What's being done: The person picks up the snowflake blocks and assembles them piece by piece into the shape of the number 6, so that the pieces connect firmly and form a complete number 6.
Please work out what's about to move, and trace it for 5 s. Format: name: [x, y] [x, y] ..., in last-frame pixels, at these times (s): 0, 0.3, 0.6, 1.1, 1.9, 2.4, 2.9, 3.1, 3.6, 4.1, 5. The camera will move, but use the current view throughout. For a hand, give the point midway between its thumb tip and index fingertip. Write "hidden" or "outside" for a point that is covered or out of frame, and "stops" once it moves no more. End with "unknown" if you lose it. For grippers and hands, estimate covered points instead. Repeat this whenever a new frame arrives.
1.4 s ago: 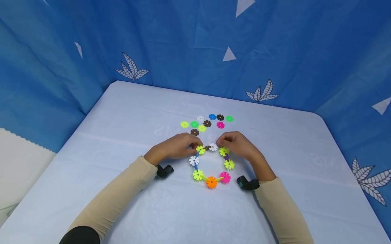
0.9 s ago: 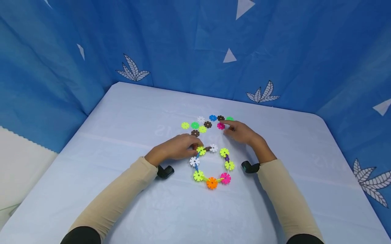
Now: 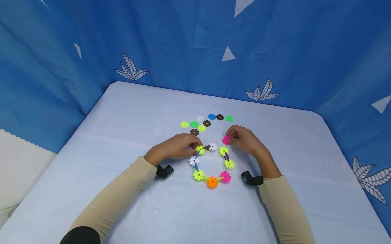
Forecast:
pink snowflake block: [226, 140] [220, 143] [219, 145] [216, 145] stops
right hand: [227, 140] [222, 144] [219, 147] [216, 148] stops

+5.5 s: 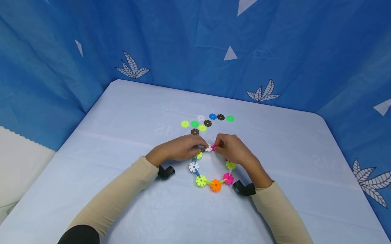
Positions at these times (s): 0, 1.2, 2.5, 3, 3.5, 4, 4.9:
green snowflake block: [230, 118] [230, 118] [230, 118] [230, 118] [231, 119] [232, 133] [211, 141]
right hand: [215, 151] [223, 151] [220, 146] [232, 129] [231, 122] [232, 135] [213, 143]

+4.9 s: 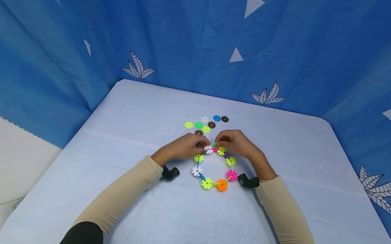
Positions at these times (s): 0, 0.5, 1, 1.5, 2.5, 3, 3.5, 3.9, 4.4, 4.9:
brown snowflake block: [225, 119] [225, 119] [225, 119] [225, 119] [225, 136] [217, 143] [216, 143] [215, 142] stops
right hand: [216, 145] [213, 147] [212, 148] [222, 135] [227, 135] [219, 141] [218, 142] [216, 142] [214, 139] [218, 129]

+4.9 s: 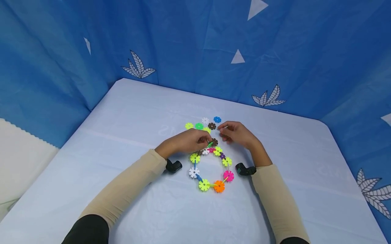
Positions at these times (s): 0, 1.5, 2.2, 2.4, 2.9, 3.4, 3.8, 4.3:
blue snowflake block: [217, 120] [219, 138] stops
brown snowflake block: [212, 126] [212, 126] [212, 126] [212, 126] [212, 126] [217, 133] [221, 135] [222, 139]
right hand: [219, 130] [220, 137] [217, 139] [217, 139] [217, 129] [220, 133] [225, 133] [224, 137]

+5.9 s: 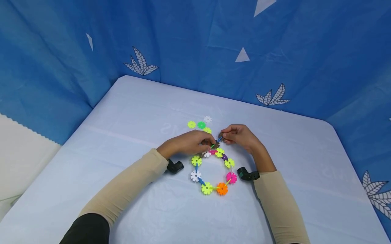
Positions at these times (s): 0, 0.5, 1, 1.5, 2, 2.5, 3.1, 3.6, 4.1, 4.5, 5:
pink snowflake block: [213, 152] [211, 153] [207, 155] [204, 157] stops
green snowflake block: [213, 148] [210, 150] [203, 152] [201, 154] stops
brown snowflake block: [216, 144] [214, 146] [207, 146] [204, 148] stops
blue snowflake block: [219, 140] [217, 141] [209, 141] [206, 142] stops
brown snowflake block: [221, 136] [219, 137] [212, 136] [209, 138] stops
neon yellow snowflake block: [208, 130] [208, 130] [208, 130] [208, 130] [210, 134] [215, 136] [218, 136] [214, 137] stops
left hand: [213, 148] [212, 147] [207, 135] [206, 135] [207, 136] stops
right hand: [223, 135] [220, 135] [216, 134] [213, 132] [212, 134] [217, 136] [220, 136] [217, 138] [216, 139] [216, 139] [214, 121]

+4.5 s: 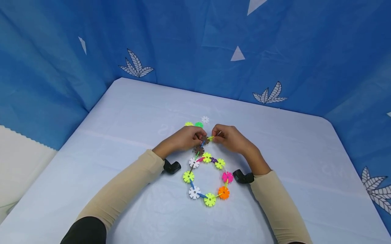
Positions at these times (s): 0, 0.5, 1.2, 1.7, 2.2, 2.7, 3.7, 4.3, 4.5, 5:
white snowflake block: [205, 119] [205, 119] [218, 127] [223, 135] [218, 137] [217, 137] [215, 137] [216, 137] [216, 137] hidden
left hand: [204, 140] [204, 140] [204, 140] [204, 140] [204, 140] [204, 140] [203, 140] [199, 140] [195, 144] [195, 146]
right hand: [213, 139] [211, 122] [217, 129] [225, 135] [221, 135] [219, 136] [218, 137] [218, 131] [207, 130] [199, 137]

